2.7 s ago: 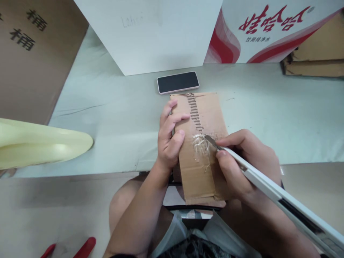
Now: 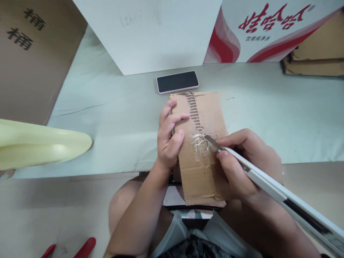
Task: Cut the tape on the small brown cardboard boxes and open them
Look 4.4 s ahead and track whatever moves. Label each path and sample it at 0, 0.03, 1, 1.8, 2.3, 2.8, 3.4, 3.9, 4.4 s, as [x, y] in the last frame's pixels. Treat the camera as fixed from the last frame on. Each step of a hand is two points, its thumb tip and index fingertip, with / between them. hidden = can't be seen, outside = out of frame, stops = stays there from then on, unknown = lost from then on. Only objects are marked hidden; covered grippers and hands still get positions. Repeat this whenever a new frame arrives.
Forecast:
right hand: [221, 151]/[220, 155] [221, 151]/[220, 155] [220, 151]/[220, 153] [219, 151]/[217, 150] [219, 151]/[218, 150] [219, 151]/[219, 151] [218, 151]/[217, 150] [222, 152]/[220, 153] [214, 148]/[212, 146]

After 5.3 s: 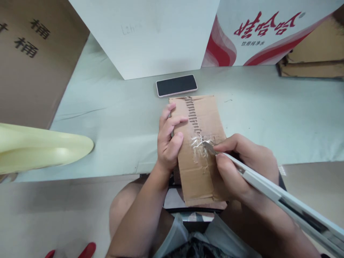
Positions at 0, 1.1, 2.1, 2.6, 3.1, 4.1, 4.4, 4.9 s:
small brown cardboard box: [199, 148] [199, 148] [198, 149] [199, 148] [201, 152] [206, 149] stops
white utility knife: [274, 194] [280, 191] [282, 190] [283, 193] [301, 226] [264, 194] [268, 197] [271, 188]
left hand: [182, 136]/[187, 121] [183, 135]/[188, 122] [183, 136]/[188, 122] [182, 136]/[188, 122] [182, 136]/[190, 123] [200, 170]/[215, 132] [202, 169]/[216, 131] [205, 173]/[216, 133]
right hand: [220, 154]/[217, 159] [223, 158]/[224, 169] [221, 160]/[223, 172] [222, 164]/[224, 173] [228, 179]/[233, 192] [223, 152]/[229, 150] [221, 154]/[226, 152] [213, 149]/[213, 152]

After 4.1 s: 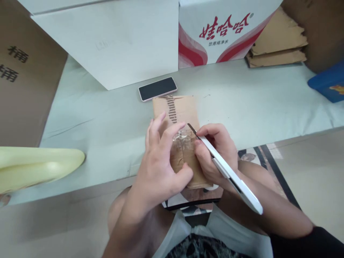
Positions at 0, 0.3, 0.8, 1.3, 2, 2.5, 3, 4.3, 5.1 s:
small brown cardboard box: [182, 141] [182, 141] [180, 142] [179, 143] [176, 143] [173, 144] [173, 144] [171, 144] [162, 144]
white utility knife: [226, 169] [229, 171] [231, 163] [240, 152] [223, 169] [231, 161] [222, 134] [221, 139] [223, 159]
right hand: [195, 142]/[196, 138] [193, 143]/[195, 141] [186, 140]/[186, 143] [192, 138]/[194, 150] [184, 147]/[184, 149] [190, 136]/[198, 143] [188, 130]/[201, 134] [188, 134]/[198, 141] [198, 156]/[204, 148]

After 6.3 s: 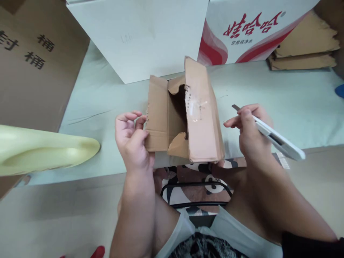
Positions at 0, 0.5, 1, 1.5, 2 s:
small brown cardboard box: [188, 117] [184, 116] [178, 115] [173, 116] [168, 116]
white utility knife: [268, 132] [245, 126] [247, 128] [246, 137] [236, 144]
left hand: [149, 127]/[135, 121] [161, 118]/[156, 123] [154, 122]/[149, 114] [124, 116]/[137, 113] [129, 117]/[139, 114]
right hand: [241, 107]/[238, 115] [222, 116]/[228, 115] [223, 117]/[225, 120] [229, 134]/[227, 121] [213, 146]/[219, 130]

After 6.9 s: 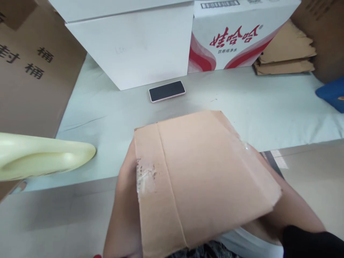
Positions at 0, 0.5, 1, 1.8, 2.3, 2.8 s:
small brown cardboard box: hidden hidden [191, 143] [174, 105] [328, 54] outside
white utility knife: hidden hidden [256, 125] [263, 130] outside outside

